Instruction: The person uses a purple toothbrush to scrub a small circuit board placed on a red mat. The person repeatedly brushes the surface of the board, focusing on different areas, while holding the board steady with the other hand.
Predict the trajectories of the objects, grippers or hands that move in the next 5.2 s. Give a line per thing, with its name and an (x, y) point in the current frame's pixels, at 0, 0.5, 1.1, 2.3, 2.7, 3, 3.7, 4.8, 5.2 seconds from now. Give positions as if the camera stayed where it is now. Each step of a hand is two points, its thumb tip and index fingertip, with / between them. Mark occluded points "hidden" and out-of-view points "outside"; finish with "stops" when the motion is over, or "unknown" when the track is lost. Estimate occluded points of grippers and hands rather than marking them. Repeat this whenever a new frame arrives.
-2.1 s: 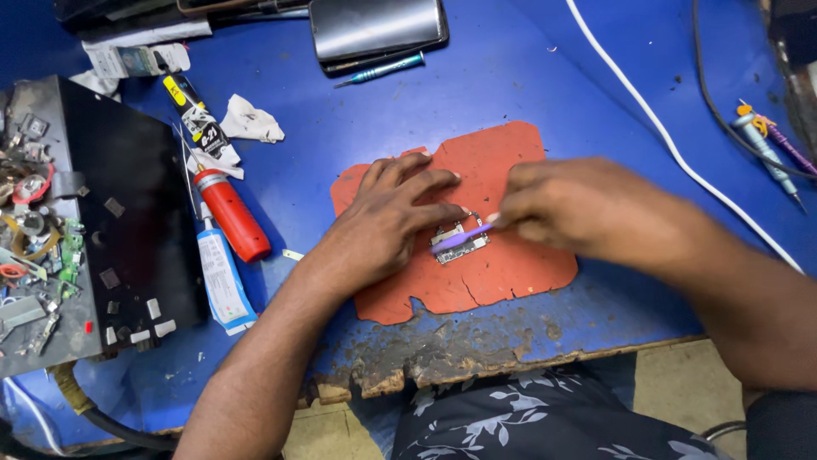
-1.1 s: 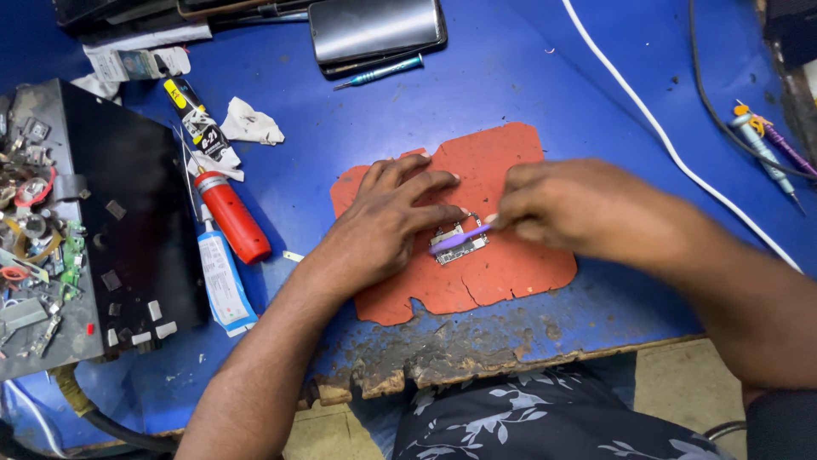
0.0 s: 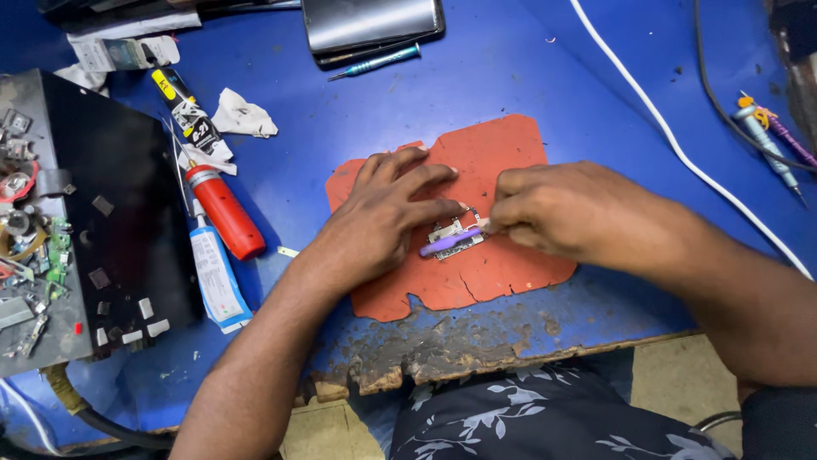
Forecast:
purple toothbrush: (457, 238) (483, 223) (473, 231) (456, 238) (461, 235) (458, 237) (455, 238) (475, 230) (484, 223)
right hand: (520, 237)/(502, 221) (533, 227)/(512, 211) (523, 234)/(491, 219) (508, 240)/(493, 224) (519, 237)/(501, 220) (521, 235)/(502, 222) (517, 241)/(501, 224) (522, 237)/(495, 220) (533, 227)/(511, 212)

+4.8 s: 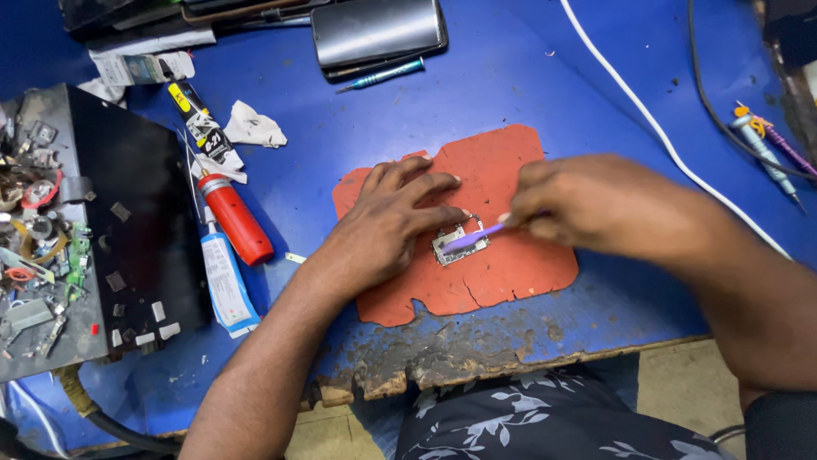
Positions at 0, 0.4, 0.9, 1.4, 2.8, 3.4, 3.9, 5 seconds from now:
purple toothbrush: (477, 236) (486, 230) (460, 243) (483, 231) (482, 230) (486, 229) (463, 241) (470, 240)
right hand: (523, 244)/(497, 227) (535, 234)/(513, 219) (523, 242)/(502, 226) (530, 237)/(508, 222) (524, 235)/(503, 219) (531, 234)/(514, 219) (517, 243)/(497, 225) (518, 241)/(496, 225)

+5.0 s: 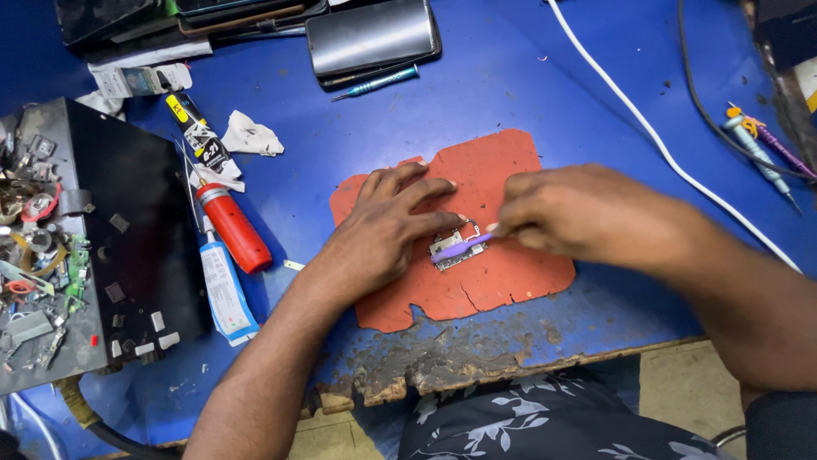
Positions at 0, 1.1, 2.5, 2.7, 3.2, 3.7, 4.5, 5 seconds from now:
purple toothbrush: (466, 245) (481, 234) (457, 249) (479, 235) (464, 247) (479, 236) (467, 245) (483, 236)
right hand: (514, 245)/(492, 230) (528, 236)/(507, 222) (520, 246)/(503, 233) (525, 239)/(505, 224) (520, 249)/(500, 233) (525, 241)/(503, 224) stops

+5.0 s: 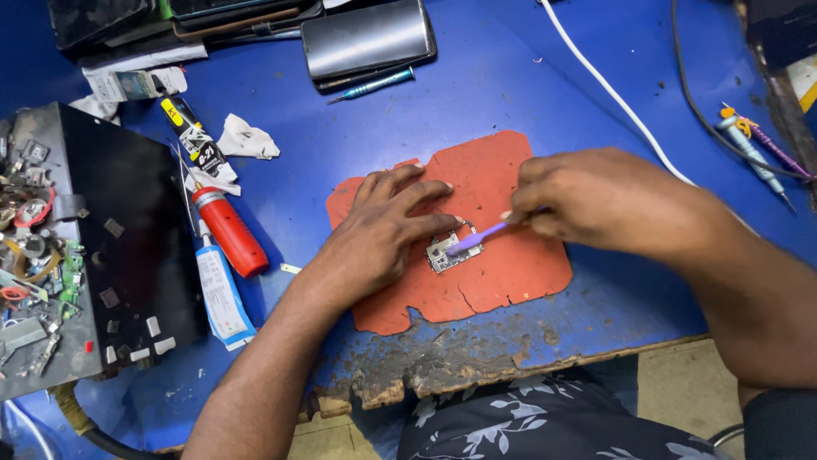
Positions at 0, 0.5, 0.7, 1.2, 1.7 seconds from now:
purple toothbrush: (480, 238) (462, 249) (468, 242) stops
right hand: (526, 242)/(505, 224) (515, 248)/(495, 234) (514, 245)/(484, 229) (520, 246)/(496, 232) (519, 248)/(496, 232)

